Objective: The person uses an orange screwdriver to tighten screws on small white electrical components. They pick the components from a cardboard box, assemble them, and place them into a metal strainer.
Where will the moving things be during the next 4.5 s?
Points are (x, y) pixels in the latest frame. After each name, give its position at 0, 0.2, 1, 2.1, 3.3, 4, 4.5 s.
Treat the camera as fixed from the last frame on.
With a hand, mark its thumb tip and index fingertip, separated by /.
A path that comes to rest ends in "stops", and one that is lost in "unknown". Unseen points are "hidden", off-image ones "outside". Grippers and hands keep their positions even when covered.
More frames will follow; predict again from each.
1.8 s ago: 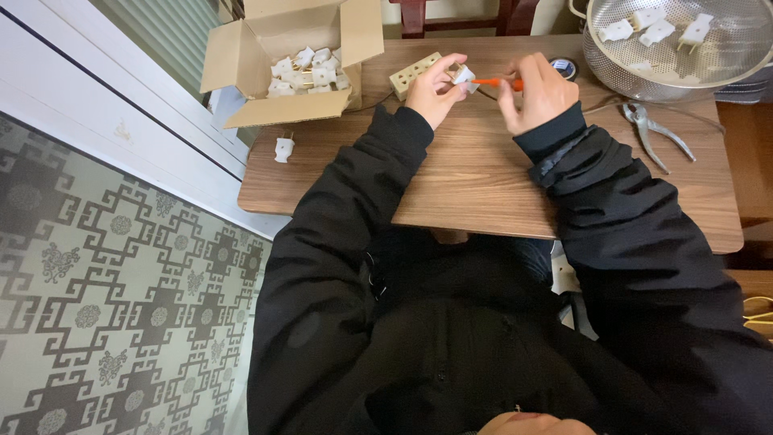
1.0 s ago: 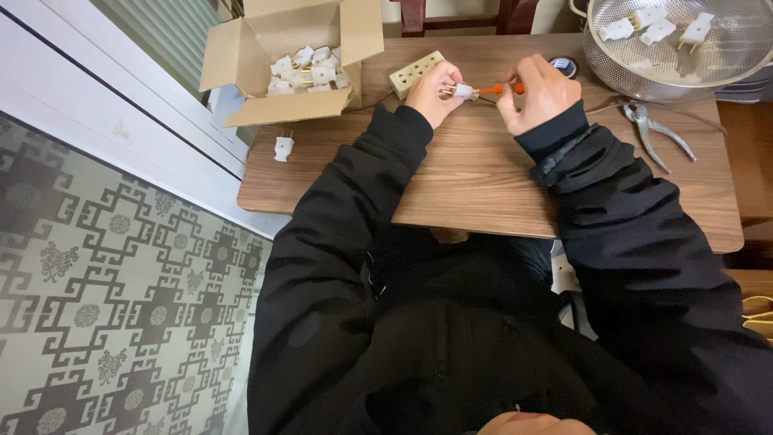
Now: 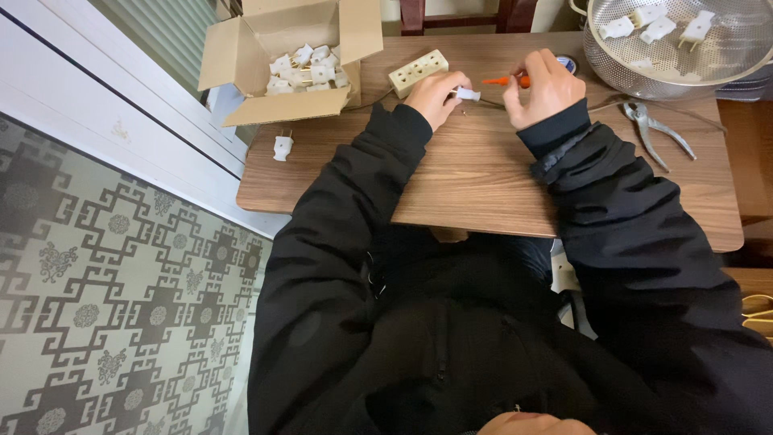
white plug shell half: (467, 93) (467, 93) (467, 90) (478, 84) (486, 84) (487, 84) (477, 82)
white plug shell half: (467, 95) (467, 95) (468, 94) (478, 86) (488, 86) (488, 87) (492, 76)
brown electrical cord: (492, 104) (492, 102) (496, 101) (508, 96) hidden hidden hidden
left hand: (471, 93)/(483, 81) (479, 91)/(490, 77) (475, 85)/(485, 60) (488, 89)/(497, 54) (494, 90)/(498, 63) (494, 93)/(497, 65) (484, 79)/(491, 53)
right hand: (512, 75)/(521, 77) (512, 73)/(520, 73) (508, 75)/(515, 73) (513, 77)/(510, 75) (474, 93)/(478, 65) (476, 90)/(476, 65) (488, 78)/(480, 63)

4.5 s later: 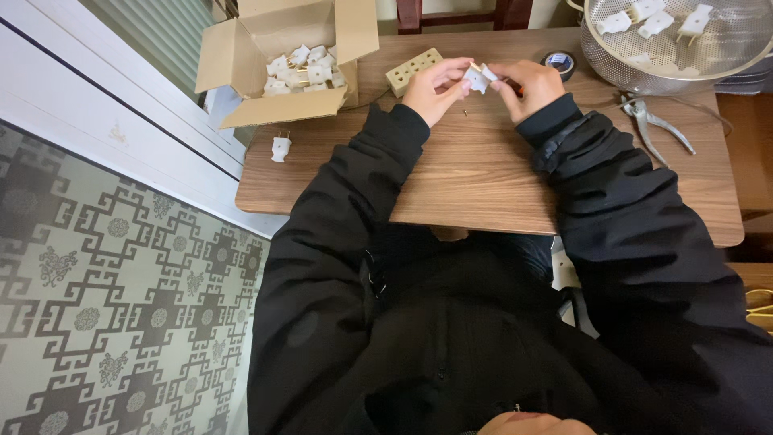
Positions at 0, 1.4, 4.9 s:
white plug shell half: (475, 80) (450, 89) hidden
white plug shell half: (489, 74) (493, 80) (475, 80)
brass plug pin: hidden (476, 77) (455, 72)
left hand: (482, 77)/(488, 51) (449, 67)/(450, 74) (474, 76)/(478, 64)

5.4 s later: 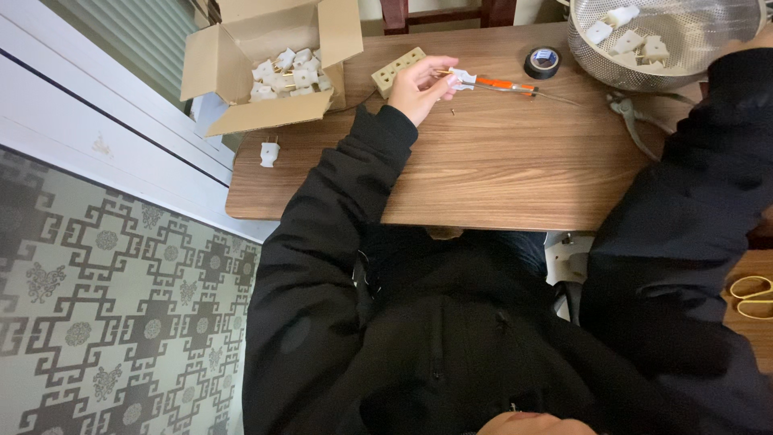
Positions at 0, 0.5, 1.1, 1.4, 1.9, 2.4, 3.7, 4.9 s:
orange screwdriver: (500, 85) (500, 85) (500, 85) (500, 85) (500, 85) hidden (490, 86) (490, 65)
white plug shell half: (463, 80) (458, 73) (464, 87) (465, 86) (471, 94) (473, 105) stops
brass plug pin: (442, 71) (439, 64) (449, 78) (450, 79) (453, 83) (440, 67) (441, 66) (433, 64)
brown electrical cord: (553, 97) (554, 100) hidden hidden hidden (474, 81) (486, 96) (487, 91)
left hand: (465, 74)/(469, 55) (457, 63)/(459, 54) (468, 77)/(472, 68) (468, 76)/(472, 70) (470, 80)/(475, 70) (454, 58)/(458, 45) (464, 65)/(466, 52) (456, 57)/(460, 44)

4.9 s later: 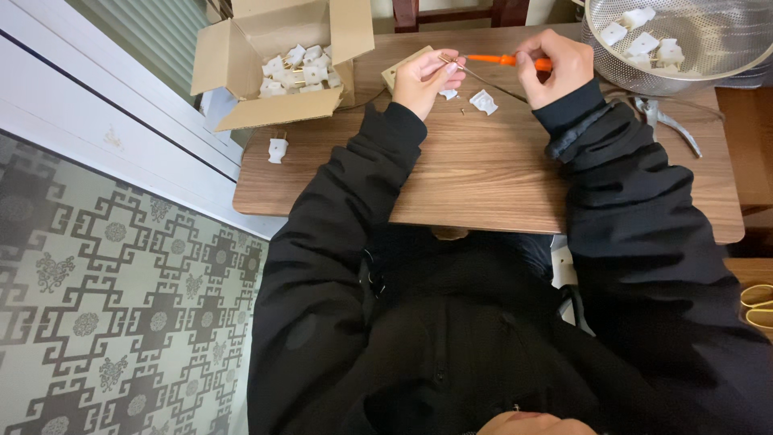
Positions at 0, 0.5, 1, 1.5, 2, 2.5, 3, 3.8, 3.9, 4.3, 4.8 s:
right hand: (520, 53)/(518, 57) (512, 54)/(516, 61) (518, 56)/(518, 63) (513, 56)/(515, 63) (499, 54)/(512, 51) (509, 55)/(516, 43) (509, 54)/(521, 41) (514, 49)/(522, 49) (513, 53)/(525, 42) (517, 53)/(527, 43) (517, 43)/(528, 41)

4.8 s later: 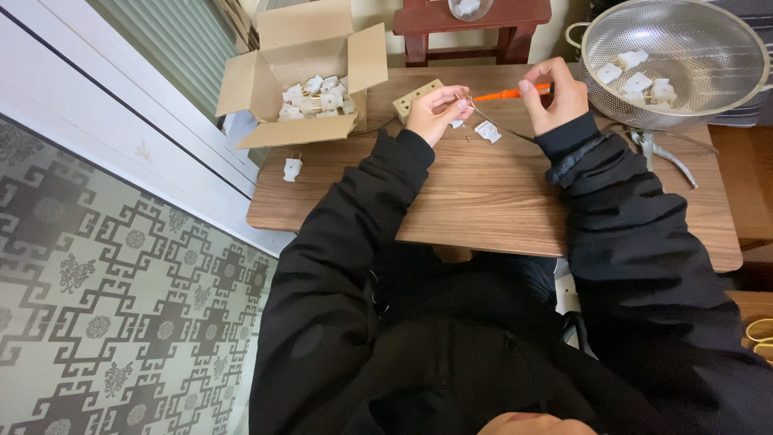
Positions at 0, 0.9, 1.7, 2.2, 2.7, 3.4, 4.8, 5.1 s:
orange screwdriver: (508, 93) (491, 87) (489, 94) (504, 88) (501, 97) (499, 98) (502, 93) (504, 93)
brass plug pin: (466, 94) (474, 102) (469, 118) stops
left hand: (480, 93)/(483, 83) (485, 96)/(484, 72) (473, 90)/(469, 74) (467, 83)/(469, 63) (467, 79)/(468, 55) (467, 81)/(467, 55) (469, 82)/(469, 65) (469, 83)/(469, 66)
right hand: (520, 79)/(529, 77) (503, 92)/(482, 87) (495, 102)/(481, 92) (508, 89)/(514, 85) (504, 94)/(512, 95) (500, 96)/(503, 96) (506, 85)/(516, 89) (511, 87)/(523, 86)

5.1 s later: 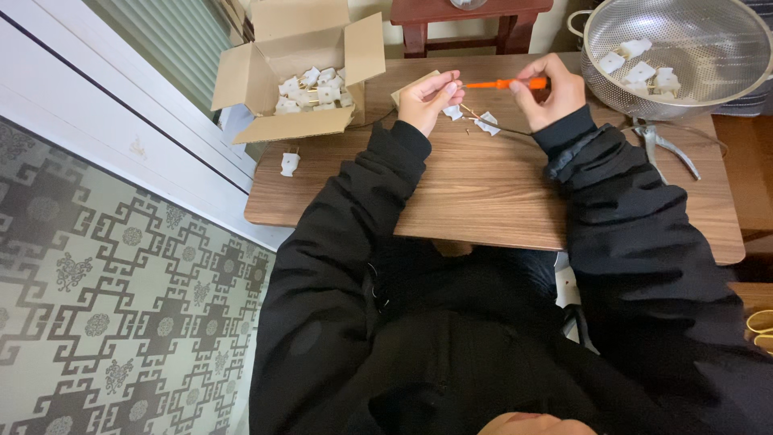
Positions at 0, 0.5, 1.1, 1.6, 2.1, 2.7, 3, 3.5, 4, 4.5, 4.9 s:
orange screwdriver: (504, 83) (503, 85) (503, 87) (519, 69) (518, 74) (514, 76) (505, 79) (504, 83) stops
brass plug pin: (459, 85) (458, 85) (458, 85) (447, 73) (448, 95) (449, 118) (449, 129) stops
brass plug pin: (467, 110) (467, 110) (467, 110) (467, 110) (467, 110) (464, 101) (448, 76) (452, 80) (457, 86) stops
brown electrical cord: (511, 130) (511, 130) (511, 130) (511, 130) (511, 130) (512, 122) (498, 98) (497, 103) (500, 109) (506, 117) (506, 119)
left hand: (468, 73)/(469, 55) (468, 72)/(467, 53) (469, 71)/(470, 56) (464, 72)/(463, 50) (469, 118)/(468, 121) (495, 100)/(487, 100) (474, 71)/(475, 68) (476, 77)/(478, 71) (476, 77)/(481, 74) (477, 81)/(483, 79) (477, 82)/(483, 84)
right hand: (511, 77)/(523, 76) (508, 74)/(520, 80) (504, 80)/(511, 82) (526, 63)/(529, 65) (519, 65)/(527, 67) (517, 69)/(523, 68) (507, 75)/(513, 71) (510, 78)/(512, 77) (511, 74)/(520, 82) (516, 72)/(515, 76) (526, 64)/(530, 65)

